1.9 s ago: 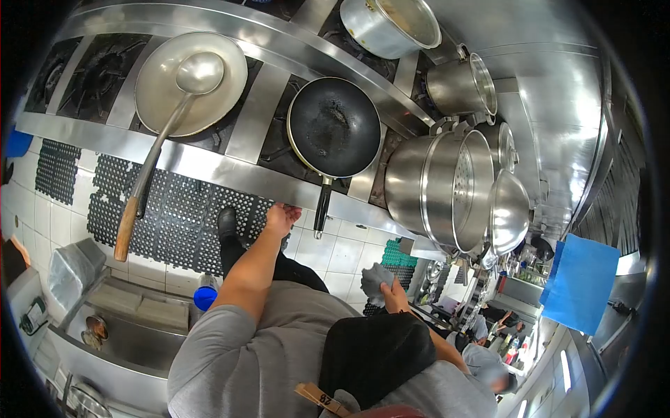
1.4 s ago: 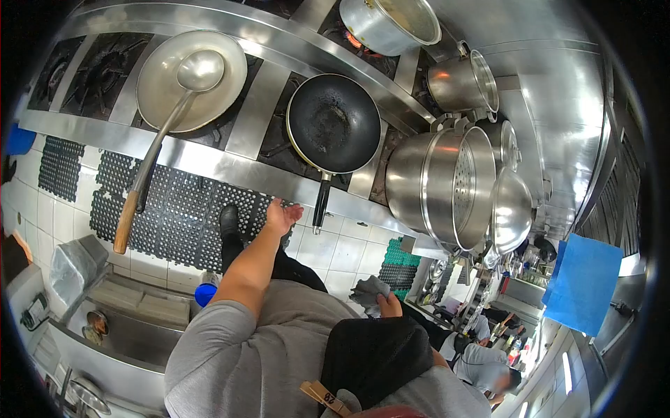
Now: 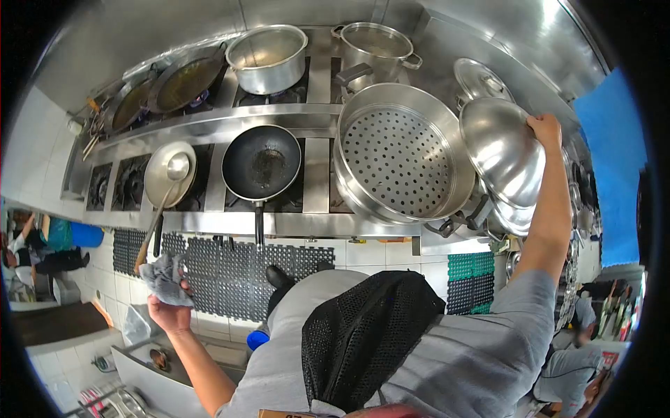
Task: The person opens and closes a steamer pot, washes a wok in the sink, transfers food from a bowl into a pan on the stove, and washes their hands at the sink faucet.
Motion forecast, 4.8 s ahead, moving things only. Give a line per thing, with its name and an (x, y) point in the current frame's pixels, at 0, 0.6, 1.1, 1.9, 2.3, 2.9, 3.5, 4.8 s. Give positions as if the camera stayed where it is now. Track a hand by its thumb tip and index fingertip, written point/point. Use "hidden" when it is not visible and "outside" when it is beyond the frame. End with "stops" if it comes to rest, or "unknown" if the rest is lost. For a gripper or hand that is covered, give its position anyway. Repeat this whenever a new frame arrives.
grey cleaning cloth: (164, 279) (159, 297) (162, 314) (201, 278) (237, 254) (203, 220) (213, 212) (213, 212)
domed steel steamer lid: (502, 149) (429, 140) (417, 147) (415, 145) (412, 136) stops
left hand: (156, 293)/(161, 266) (151, 308)/(154, 284) (154, 320)/(158, 304) (193, 282)/(199, 270) (218, 258)/(227, 250) (123, 393)/(120, 384) (84, 354)/(90, 356) (137, 323)/(137, 324)
right hand: (530, 120)/(538, 126) (461, 100)/(471, 87) (440, 105)/(450, 93) (426, 108)/(436, 90) (238, 266)/(234, 252) (202, 235)/(196, 212) (181, 255)/(186, 250) (155, 309)/(158, 310)

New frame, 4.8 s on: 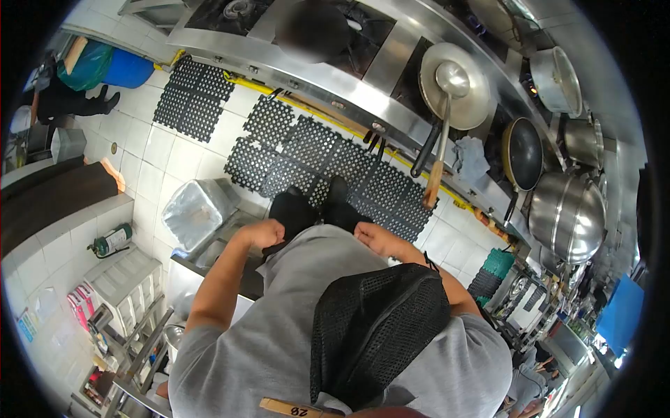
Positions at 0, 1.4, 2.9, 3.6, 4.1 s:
steel wok with short black handle and burnt spot: hidden (367, 136) (265, 131) (100, 102) hidden
left hand: (277, 241)/(276, 243) (370, 137)/(369, 137) (248, 159)/(247, 160) (116, 128)/(115, 131) (89, 21)/(87, 23)
right hand: (356, 237)/(358, 239) (374, 152)/(387, 150) (361, 157)/(366, 155) (217, 91)/(221, 87) (121, 48)/(123, 46)

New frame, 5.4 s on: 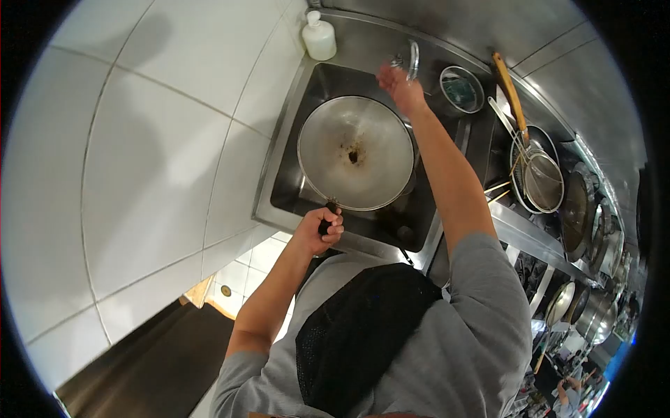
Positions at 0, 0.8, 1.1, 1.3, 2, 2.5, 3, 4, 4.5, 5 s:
steel wok with short black handle and burnt spot: (356, 153) (360, 136) (378, 153) (375, 152) (337, 137) (370, 156) (347, 162) (363, 196) (471, 275) (475, 284)
left hand: (332, 217)/(337, 212) (343, 206)/(345, 201) (358, 212)/(361, 210) (347, 202)/(348, 201) (320, 205)/(318, 201) (346, 213)/(352, 211) (322, 231)/(327, 227) (321, 313)/(330, 312) (408, 376)/(415, 379) (445, 362)/(450, 363)
right hand: (398, 69)/(390, 67) (425, 120)/(425, 120) (422, 97)/(420, 98) (414, 67)/(408, 67) (398, 69)/(387, 59) (400, 68)/(386, 60) (418, 102)/(408, 98) (412, 358)/(417, 358) (413, 378)/(417, 375) (435, 392)/(438, 389)

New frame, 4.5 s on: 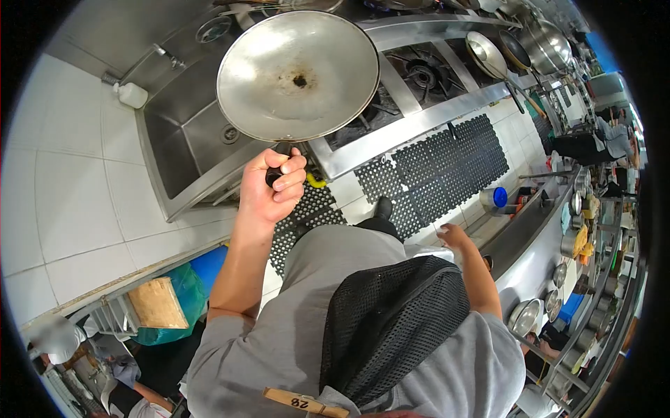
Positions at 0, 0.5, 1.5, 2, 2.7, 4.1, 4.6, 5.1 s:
steel wok with short black handle and burnt spot: (298, 77) (365, 95) (353, 94) stops
wooden chopsticks: (283, 45) (283, 45) (283, 45) (292, 36) (293, 10) hidden hidden hidden
left hand: (280, 158)/(293, 153) (385, 151)/(394, 149) (330, 61)/(317, 65) (284, 50)/(282, 54) (282, 13)/(279, 15) (491, 96)/(483, 101) (472, 165)/(468, 167) (525, 155)/(520, 154)
right hand: (437, 234)/(441, 230) (487, 234)/(487, 229) (491, 207)/(489, 206) (496, 189)/(494, 188) (501, 184)/(500, 184) (609, 247)/(614, 255) (587, 240)/(584, 246) (567, 246)/(567, 248)

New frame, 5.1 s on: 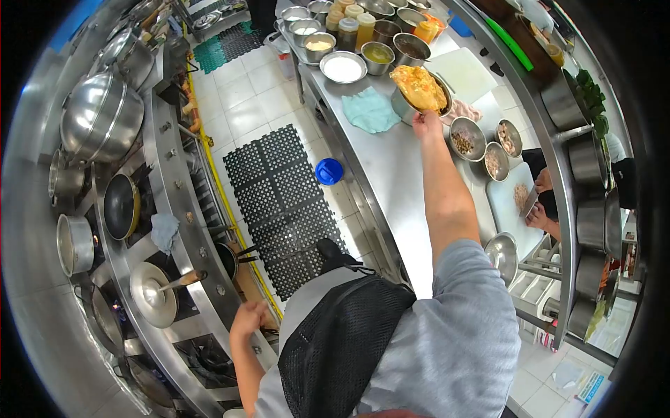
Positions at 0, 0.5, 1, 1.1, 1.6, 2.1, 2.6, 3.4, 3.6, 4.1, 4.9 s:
deep steel food bowl: (421, 97) (416, 128) (317, 192) (285, 220) (210, 371) outside outside outside outside outside outside
large flat yellow piece of food: (419, 88) (415, 122) (311, 201) (273, 239) outside outside outside outside outside outside outside
chopped yellow food mixture: hidden hidden hidden hidden (226, 358) outside outside outside outside outside outside
left hand: (265, 302)/(266, 312) (319, 228)/(316, 226) (310, 241)/(314, 199) (287, 273)/(280, 237) (237, 417)/(208, 414) outside outside outside outside outside outside
right hand: (423, 109)/(425, 107) (432, 147)/(435, 148) (349, 200)/(351, 193) (319, 221)/(319, 213) (216, 369)/(210, 365) outside outside outside outside outside outside

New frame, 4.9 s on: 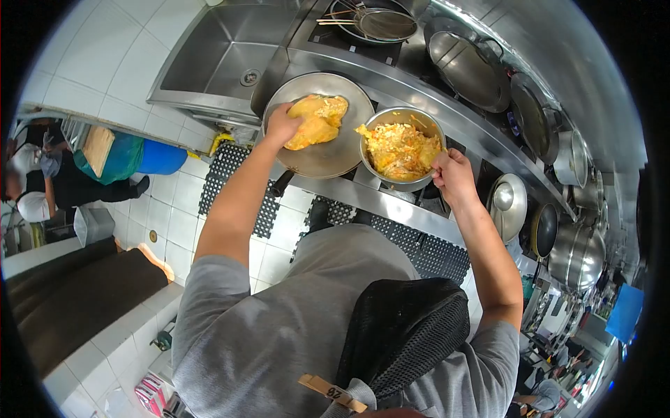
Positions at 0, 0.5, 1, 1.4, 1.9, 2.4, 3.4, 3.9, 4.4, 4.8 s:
deep steel food bowl: (402, 147) (389, 147) (372, 134) (365, 134) (356, 136) (346, 141) (344, 125) (341, 112) (337, 108) (316, 105)
large flat yellow piece of food: (315, 120) (321, 122) (289, 115) (289, 115) (289, 115) (289, 115) (289, 115) (289, 115) hidden hidden
chopped yellow food mixture: (401, 149) (387, 145) (367, 126) (359, 117) hidden hidden (324, 154) stops
left hand: (302, 119)/(296, 106) (311, 124)/(307, 107) (348, 129)/(350, 120) (364, 143)/(356, 145) (345, 125)/(343, 133) (318, 112)/(324, 121) (309, 103)/(309, 104) (303, 109)/(305, 109) (296, 111)/(300, 111) (288, 101)/(295, 99)
right hand: (436, 158)/(438, 159) (417, 147)/(420, 148) (387, 123)/(392, 123) (376, 118)/(382, 118) (372, 108)/(373, 109) (379, 132)/(389, 127) (353, 120)/(375, 119) (357, 111)/(377, 101) (353, 111)/(375, 88) (369, 105)/(362, 111)

